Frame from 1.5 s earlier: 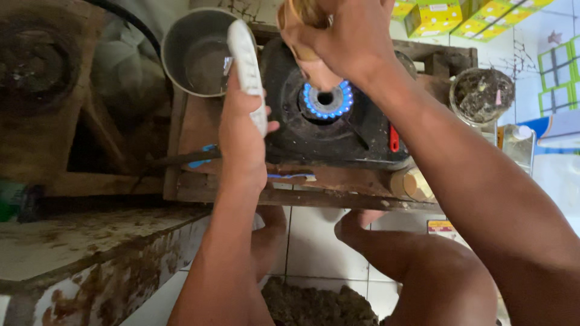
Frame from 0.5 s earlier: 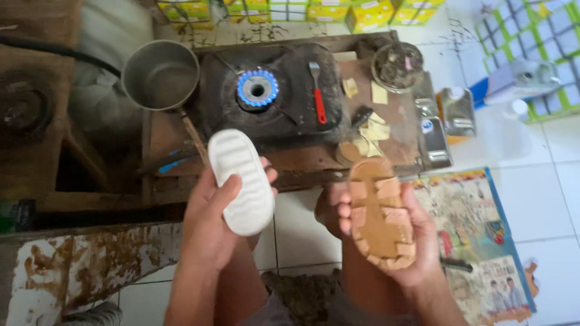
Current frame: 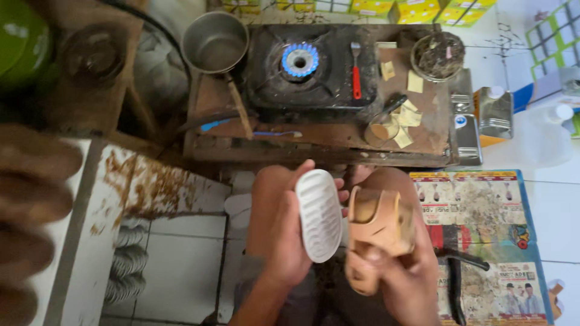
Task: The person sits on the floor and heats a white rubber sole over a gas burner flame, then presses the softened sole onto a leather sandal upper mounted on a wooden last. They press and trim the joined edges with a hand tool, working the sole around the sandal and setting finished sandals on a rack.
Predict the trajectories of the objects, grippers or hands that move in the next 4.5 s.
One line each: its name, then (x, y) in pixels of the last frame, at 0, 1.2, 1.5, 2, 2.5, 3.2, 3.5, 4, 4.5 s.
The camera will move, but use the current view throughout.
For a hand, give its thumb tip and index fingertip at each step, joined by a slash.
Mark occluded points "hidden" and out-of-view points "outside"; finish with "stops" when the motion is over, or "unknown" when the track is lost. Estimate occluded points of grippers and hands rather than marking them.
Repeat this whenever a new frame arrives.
white rubber sole: (319, 216) (328, 252) (328, 258) (328, 258) (336, 275) (373, 288) outside (354, 310) (356, 320)
tan sandal upper on wooden last: (378, 231) (349, 295) (348, 299) (351, 296) (363, 304) (392, 325) outside outside outside
left hand: (284, 192)/(311, 162) (302, 275)/(328, 240) (301, 279)/(327, 245) (303, 279)/(328, 247) (317, 293)/(336, 257) outside/(362, 281) outside/(375, 310) (331, 319)/(353, 313) outside/(355, 324)
right hand: (375, 248)/(378, 203) (325, 316)/(374, 263) (325, 321)/(375, 270) (326, 322)/(370, 263) outside/(368, 268) outside/(419, 312) outside/(408, 321) outside/(385, 314) outside/(386, 322)

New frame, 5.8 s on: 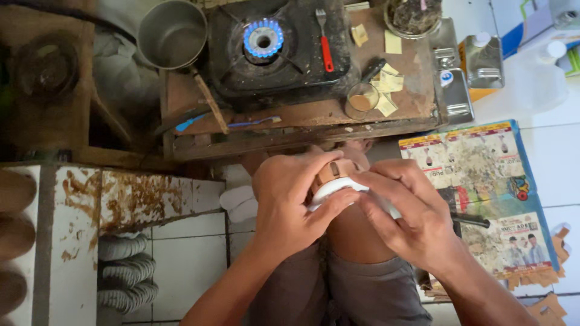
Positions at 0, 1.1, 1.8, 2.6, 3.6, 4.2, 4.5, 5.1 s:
white rubber sole: (340, 188) (354, 244) (347, 245) (366, 238) (350, 237) (344, 225) (342, 221) (374, 315)
tan sandal upper on wooden last: (335, 174) (327, 257) (331, 279) (353, 266) (327, 246) (325, 241) (323, 238) (350, 321)
black cobbler's hammer: (459, 220) (459, 220) (459, 220) (453, 232) (423, 240) (439, 272) (439, 279) (445, 265)
left hand: (352, 197)/(337, 156) (310, 256)/(313, 203) (341, 291)/(330, 231) (375, 302)/(360, 225) (320, 242)/(333, 210) (305, 222)/(317, 193) (290, 209)/(307, 189) (343, 321)/(360, 290)
right hand: (364, 200)/(361, 173) (352, 313)/(355, 244) (373, 279)/(367, 241) (436, 230)/(441, 210) (392, 264)/(371, 249) (404, 285)/(383, 266) (415, 287)/(385, 268) (438, 276)/(392, 273)

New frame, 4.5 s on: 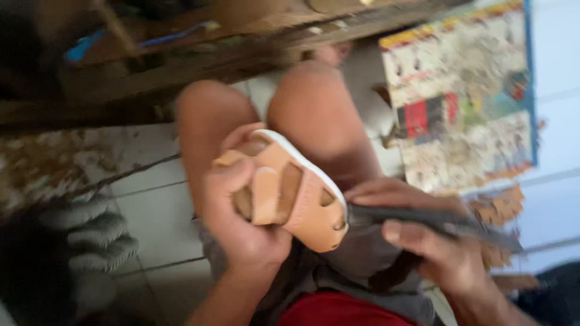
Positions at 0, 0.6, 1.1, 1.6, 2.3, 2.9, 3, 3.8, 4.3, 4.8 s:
white rubber sole: (308, 167) (355, 269) (333, 202) (335, 203) (333, 191) (326, 181) (324, 174) (328, 178) (333, 182) (319, 168)
tan sandal upper on wooden last: (285, 193) (328, 280) (326, 225) (306, 218) (304, 212) (299, 205) (298, 203) (302, 204) stops
black cobbler's hammer: (433, 223) (447, 211) (423, 146) (413, 143) (434, 213) (425, 237) (422, 232) (415, 185) (420, 165) (424, 156)
left hand: (232, 163)/(256, 127) (319, 286)/(337, 240) (346, 252)/(329, 206) (303, 209)/(317, 183) (296, 190)/(311, 177) (293, 185)/(305, 170) (298, 188)/(303, 169) (297, 188)/(306, 170) (309, 199)/(310, 171) (320, 209)/(312, 181)
right hand: (402, 232)/(366, 209) (434, 223)/(375, 219) (394, 196)/(359, 197) (373, 191)/(347, 175) (388, 243)/(365, 224) (379, 253)/(360, 223) (373, 250)/(356, 220) (370, 213)/(351, 193) (378, 196)/(351, 182) (379, 196)/(350, 178)

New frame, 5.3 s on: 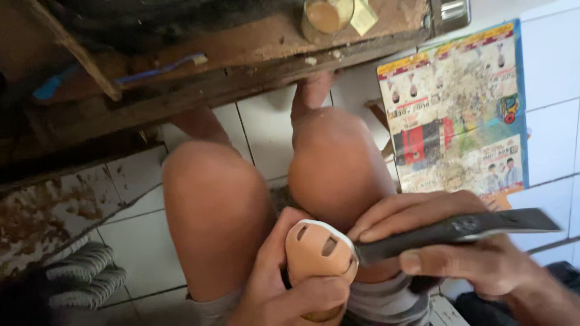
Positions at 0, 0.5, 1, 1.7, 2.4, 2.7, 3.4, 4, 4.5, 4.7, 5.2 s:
white rubber sole: (333, 231) (338, 241) (320, 257) (309, 197) (318, 189) (328, 191) (307, 177) (305, 199) (309, 195) (312, 198) (321, 199)
tan sandal upper on wooden last: (320, 268) (336, 268) (309, 299) (283, 232) (285, 222) (289, 226) (276, 212) (275, 236) (274, 230) (276, 234) (291, 243)
black cobbler's hammer: (460, 227) (466, 241) (497, 176) (441, 291) (441, 300) (442, 277) (430, 270) (447, 262) (453, 291) (447, 259) (453, 250)
left hand: (345, 292)/(327, 243) (359, 292)/(334, 235) (325, 317)/(293, 239) (293, 220)/(244, 182) (291, 201)/(281, 180) (279, 200)/(283, 180) (283, 208)/(232, 164) (308, 237)/(249, 179) (307, 232)/(237, 173) (313, 243)/(236, 183) (334, 255)/(251, 198)
right hand: (412, 268)/(369, 241) (406, 266)/(379, 247) (444, 233)/(394, 215) (403, 273)/(376, 236) (392, 278)/(372, 246) (411, 275)/(379, 227) (396, 271)/(366, 231) (401, 269)/(368, 243) (394, 288)/(365, 258) (400, 269)/(366, 244) (389, 261)/(363, 236)

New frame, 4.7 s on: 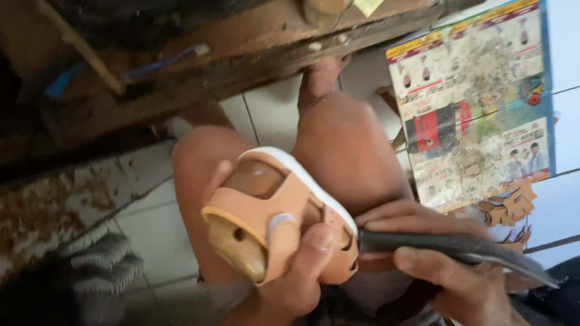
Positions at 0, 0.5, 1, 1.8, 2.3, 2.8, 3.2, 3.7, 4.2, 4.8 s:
white rubber sole: (313, 186) (322, 186) (343, 243) (337, 235) (328, 230) (332, 225) (331, 227) (326, 215) (335, 235) (369, 230)
tan sandal upper on wooden last: (276, 223) (292, 231) (311, 271) (305, 259) (297, 257) (303, 256) (302, 260) (298, 252) (350, 288) (386, 277)
black cobbler's hammer: (458, 248) (462, 237) (475, 270) (452, 233) (452, 238) (445, 242) (455, 237) (444, 245) (465, 156) (488, 217)
left hand: (314, 232)/(235, 172) (336, 244)/(250, 186) (307, 279)/(293, 197) (300, 265)/(306, 196) (299, 265)/(313, 200) (324, 272)/(318, 209) (310, 275)/(313, 204) (327, 269)/(311, 203) outside/(340, 211) outside/(379, 202)
right hand: (407, 259)/(372, 233) (394, 250)/(368, 225) (433, 285)/(385, 253) (397, 265)/(361, 242) (388, 272)/(359, 250) (390, 263)/(365, 233) (385, 267)/(357, 236) (380, 249)/(358, 223) (432, 141)/(433, 117) (397, 310)/(432, 245)

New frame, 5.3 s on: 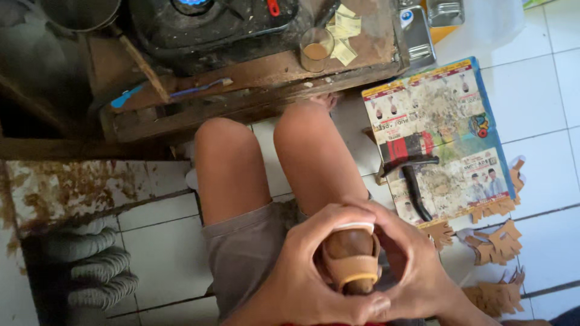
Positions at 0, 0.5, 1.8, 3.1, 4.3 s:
white rubber sole: (352, 226) (349, 216) (372, 190) (318, 201) hidden
tan sandal upper on wooden last: (352, 259) (351, 252) (367, 173) (335, 224) (448, 158)
left hand: (379, 303)/(370, 228) (375, 296)/(366, 194) (370, 207)/(370, 151) (341, 242)/(300, 196) (389, 208)/(369, 160)
right hand: (365, 310)/(357, 201) (354, 295)/(352, 201) (377, 194)/(371, 149) (338, 276)/(334, 200) (473, 170)/(452, 160)

